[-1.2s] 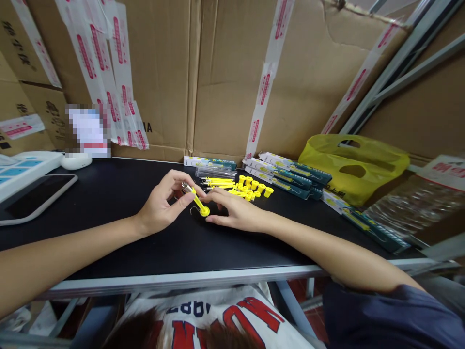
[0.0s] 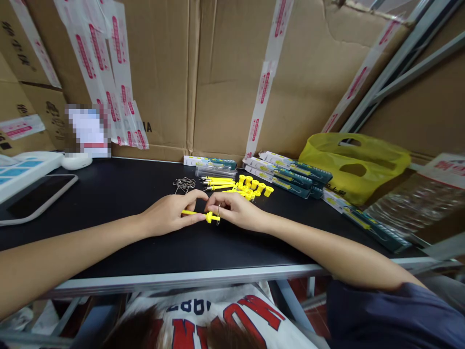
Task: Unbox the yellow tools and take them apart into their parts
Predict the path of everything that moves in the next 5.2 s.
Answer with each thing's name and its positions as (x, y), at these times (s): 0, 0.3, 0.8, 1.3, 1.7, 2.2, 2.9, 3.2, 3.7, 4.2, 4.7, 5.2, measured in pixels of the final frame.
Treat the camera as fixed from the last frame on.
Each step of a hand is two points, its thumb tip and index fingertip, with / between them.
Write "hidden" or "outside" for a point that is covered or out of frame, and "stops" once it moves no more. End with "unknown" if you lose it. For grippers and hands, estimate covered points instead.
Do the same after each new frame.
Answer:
yellow tool shaft with metal tip: (196, 214) (195, 202) (193, 196) (200, 221) (197, 221) (201, 209) (195, 212) (200, 209) (203, 208) (198, 207) (199, 209) (203, 209)
yellow plastic cap: (209, 217) (203, 201) (189, 196) (184, 216) hidden hidden hidden hidden hidden hidden hidden hidden
bent metal wire clip: (218, 214) (216, 207) (213, 197) (215, 215) (210, 215) (208, 196) (208, 205) (209, 202) (210, 203) (209, 199) (211, 201) (213, 201)
left hand: (202, 217)/(205, 201) (199, 201)/(202, 198) (200, 198)/(202, 196) (203, 220)/(204, 214) (203, 226)/(202, 221) (202, 212)/(204, 213) (200, 214)/(209, 196) (201, 210)/(208, 194) (202, 209)/(208, 195) (202, 208)/(206, 191) (201, 211)/(209, 193) (200, 211)/(199, 210)
right hand: (208, 210)/(209, 213) (212, 207)/(212, 206) (215, 201)/(214, 205) (213, 207)/(210, 209) (207, 209)/(210, 215) (208, 205)/(215, 216) (204, 219)/(213, 228) (203, 215)/(208, 228) (204, 216)/(208, 228) (205, 211)/(208, 223) (204, 214)/(210, 227) (203, 216)/(208, 228)

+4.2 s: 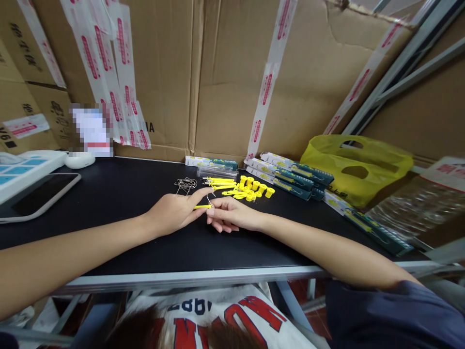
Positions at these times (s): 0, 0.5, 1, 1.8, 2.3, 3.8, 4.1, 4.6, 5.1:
left hand: (203, 208)/(208, 191) (203, 211)/(210, 194) (202, 211)/(200, 210) (202, 210)/(196, 212) (202, 213)/(212, 196) stops
right hand: (206, 211)/(209, 223) (205, 214)/(211, 227) (204, 216)/(209, 228) (206, 215)/(213, 228) (205, 220)/(212, 233) (203, 216)/(211, 230) (203, 211)/(209, 227) (202, 215)/(212, 225) (204, 218)/(213, 229)

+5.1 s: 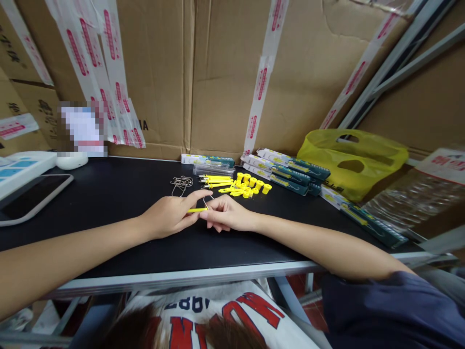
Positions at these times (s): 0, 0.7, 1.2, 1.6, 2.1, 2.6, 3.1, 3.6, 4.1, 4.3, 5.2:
yellow tool shaft with metal tip: (194, 210) (197, 205) (201, 204) (202, 204) (201, 202) (201, 203) (202, 201) (200, 203) (201, 201) (202, 202) (191, 190)
left hand: (198, 213)/(208, 194) (196, 208)/(204, 190) (196, 208)/(191, 214) (195, 207)/(191, 211) (195, 207)/(191, 210) (196, 207)/(192, 211) (196, 206)/(191, 210) (196, 207)/(192, 210) (195, 206)/(192, 210) (195, 206)/(192, 210) (191, 191)/(184, 202)
right hand: (199, 216)/(210, 227) (198, 209)/(207, 223) (197, 212)/(208, 223) (198, 209)/(207, 223) (198, 208)/(207, 222) (198, 207)/(207, 222) (199, 207)/(208, 222) (198, 210)/(209, 222) (199, 207)/(207, 223) (198, 208)/(205, 223) (197, 218)/(209, 230)

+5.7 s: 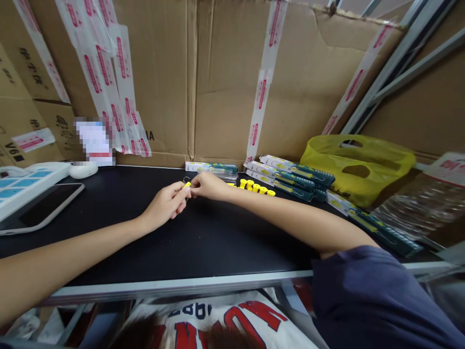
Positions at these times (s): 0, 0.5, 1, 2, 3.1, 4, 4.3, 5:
yellow tool shaft with metal tip: (187, 185) (186, 200) (191, 219) (194, 213) (201, 205) (200, 213) (211, 213) (215, 182)
yellow plastic cap: hidden (176, 214) (183, 225) (204, 208) (262, 198) hidden hidden hidden
bent metal wire clip: (201, 193) (195, 180) hidden hidden hidden hidden hidden hidden
left hand: (190, 188)/(188, 198) (190, 185)/(194, 191) (197, 195)/(206, 192) (202, 206)/(203, 204) (204, 208)/(203, 210) (201, 218)/(205, 215) (209, 238)/(224, 238) (208, 237)/(215, 230)
right hand: (185, 193)/(196, 198) (192, 171)/(195, 184) (181, 235)/(184, 220) (203, 216)/(204, 207) (266, 200)/(261, 199) (226, 219)/(218, 198) (211, 207)/(202, 209) (222, 181)/(217, 181)

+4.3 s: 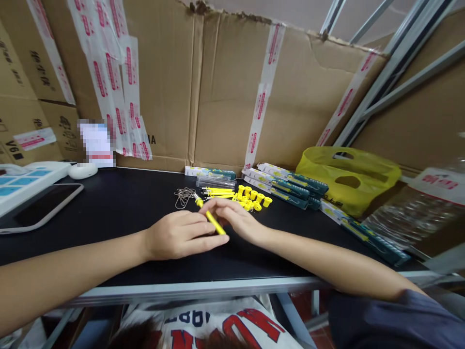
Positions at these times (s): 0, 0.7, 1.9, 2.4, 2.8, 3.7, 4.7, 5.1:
yellow tool shaft with metal tip: (211, 217) (214, 187) hidden hidden hidden hidden hidden hidden
left hand: (209, 241)/(224, 242) (207, 241)/(214, 234) stops
right hand: (211, 211)/(202, 213) (221, 186)/(216, 186) (215, 196)/(215, 190) (217, 196)/(219, 191) (217, 198)/(220, 192) (218, 198)/(221, 193) stops

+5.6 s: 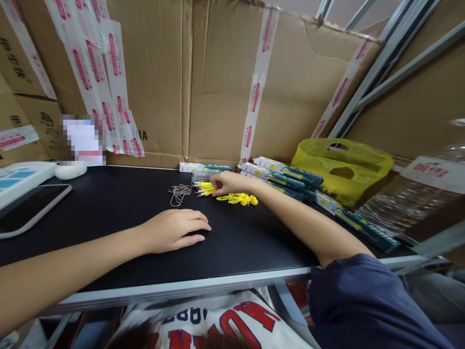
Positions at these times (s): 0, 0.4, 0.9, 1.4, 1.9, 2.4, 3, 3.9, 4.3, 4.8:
white and teal tool box: (205, 168) (205, 168) (203, 168) (200, 147) (232, 154) (230, 168) (221, 184) (222, 185) (221, 188) (225, 187)
left hand: (203, 237)/(210, 232) (203, 237)/(210, 232) (203, 237)/(210, 232) (210, 225)/(218, 210) (216, 202)/(218, 192) (213, 198)/(214, 197) (188, 187)/(187, 184) (191, 192)/(186, 188) (191, 195)/(185, 190) (190, 195)/(191, 190)
right hand: (214, 194)/(218, 190) (210, 169)/(208, 164) (210, 173)/(206, 166) (212, 153)/(208, 146) (242, 165)/(240, 155) (242, 175)/(237, 166) (237, 188)/(230, 177) stops

